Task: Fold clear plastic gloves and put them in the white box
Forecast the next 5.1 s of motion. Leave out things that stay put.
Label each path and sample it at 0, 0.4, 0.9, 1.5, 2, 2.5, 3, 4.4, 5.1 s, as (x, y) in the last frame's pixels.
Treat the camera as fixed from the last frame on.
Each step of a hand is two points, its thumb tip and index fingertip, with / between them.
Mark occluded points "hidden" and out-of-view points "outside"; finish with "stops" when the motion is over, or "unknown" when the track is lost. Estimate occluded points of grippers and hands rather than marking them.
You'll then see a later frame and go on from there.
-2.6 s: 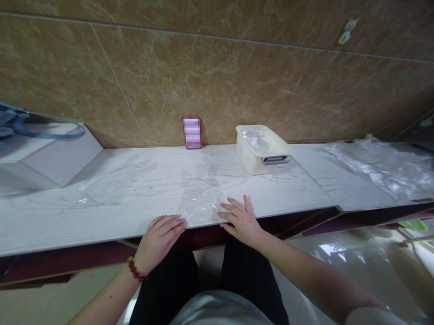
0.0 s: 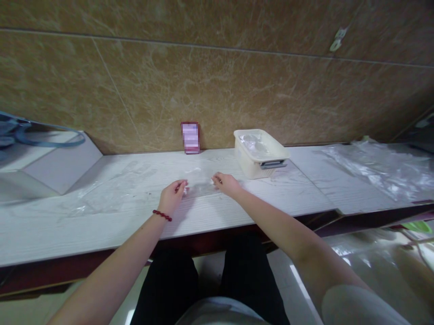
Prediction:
left hand: (186, 183)/(188, 182) (186, 177)/(185, 181) (184, 173)/(184, 176) (182, 172)/(181, 173) (172, 179)/(172, 177) (179, 184)/(182, 178) (181, 187)/(180, 183) (188, 187)/(186, 189) unknown
right hand: (213, 179)/(212, 181) (209, 173)/(211, 175) (209, 172)/(211, 172) (208, 171)/(210, 171) stops

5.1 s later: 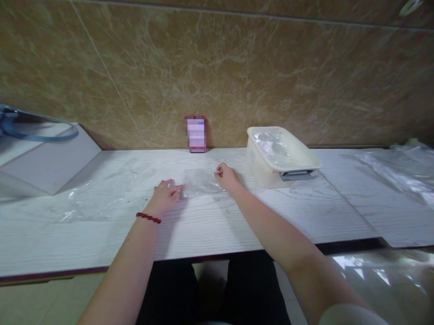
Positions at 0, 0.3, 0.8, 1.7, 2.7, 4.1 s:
right hand: (216, 174)/(217, 171) (215, 174)/(217, 170) (215, 176)/(217, 171) (202, 184)/(202, 176) (209, 183)/(210, 171) (205, 177)/(204, 166)

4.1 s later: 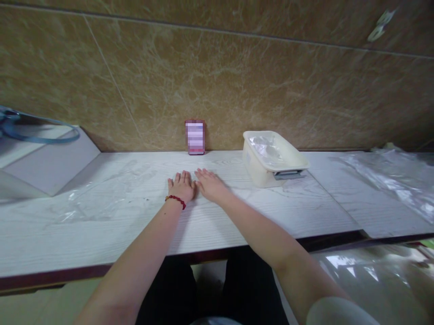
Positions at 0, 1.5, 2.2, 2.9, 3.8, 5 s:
left hand: (194, 181)/(189, 173) (209, 180)/(208, 173) (185, 179)/(178, 174) (214, 188)/(203, 178) (208, 184)/(203, 175) (208, 184)/(203, 176)
right hand: (205, 178)/(203, 167) (210, 181)/(209, 170) (208, 180)/(210, 170) (209, 180)/(210, 170) (225, 194)/(220, 185) (225, 191)/(219, 188)

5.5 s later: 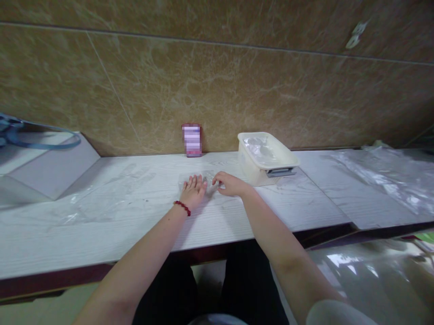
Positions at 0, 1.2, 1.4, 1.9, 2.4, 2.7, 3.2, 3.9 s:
clear plastic glove: (202, 184) (202, 185) (202, 185) (202, 184) (205, 178) (205, 173) (206, 166) (207, 184)
right hand: (220, 189)/(214, 185) (219, 187)/(211, 184) (217, 186)/(211, 184) (217, 186)/(212, 186) (217, 176)/(214, 169) (217, 174)/(216, 167) (218, 171)/(217, 166) (218, 168)/(216, 172)

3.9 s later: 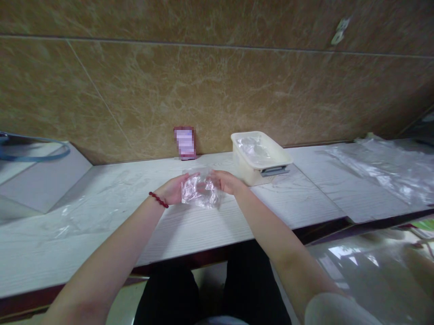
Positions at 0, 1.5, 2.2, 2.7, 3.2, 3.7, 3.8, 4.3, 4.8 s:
clear plastic glove: (201, 188) (199, 190) (193, 192) stops
left hand: (192, 175)/(202, 175) (188, 181)/(188, 180) (185, 194)/(184, 184) (189, 209)/(192, 207) (188, 208)/(193, 206) (179, 211)/(186, 205) (178, 210)/(184, 208) (180, 208)/(183, 208) (188, 189)/(182, 182)
right hand: (212, 171)/(210, 174) (209, 177)/(211, 175) (205, 206)/(200, 200) (202, 211)/(200, 202) (206, 204)/(202, 205) (211, 202)/(204, 205) (212, 201)/(204, 205) stops

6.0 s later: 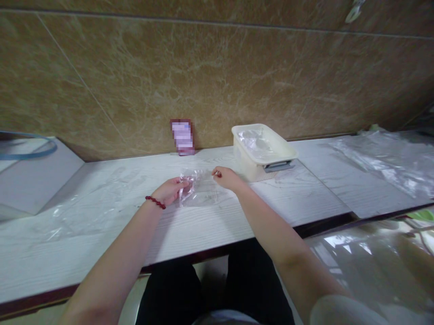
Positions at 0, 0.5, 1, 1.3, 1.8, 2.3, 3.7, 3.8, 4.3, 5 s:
clear plastic glove: (198, 187) (193, 184) (193, 186) (193, 185) (197, 185) (196, 181) (189, 175) stops
left hand: (191, 183)/(192, 180) (187, 181)/(190, 175) (185, 182)/(187, 179) (184, 182)/(186, 180) (183, 186)/(186, 180) (182, 183)/(184, 178) (179, 173)/(174, 169) stops
right hand: (214, 178)/(211, 177) (205, 175)/(209, 169) (203, 183)/(206, 184) (203, 181)/(206, 180) (206, 179)/(205, 177) (208, 177)/(205, 176) (205, 174)/(205, 174) (205, 174)/(205, 173) (200, 178)/(203, 180) (203, 176)/(207, 177)

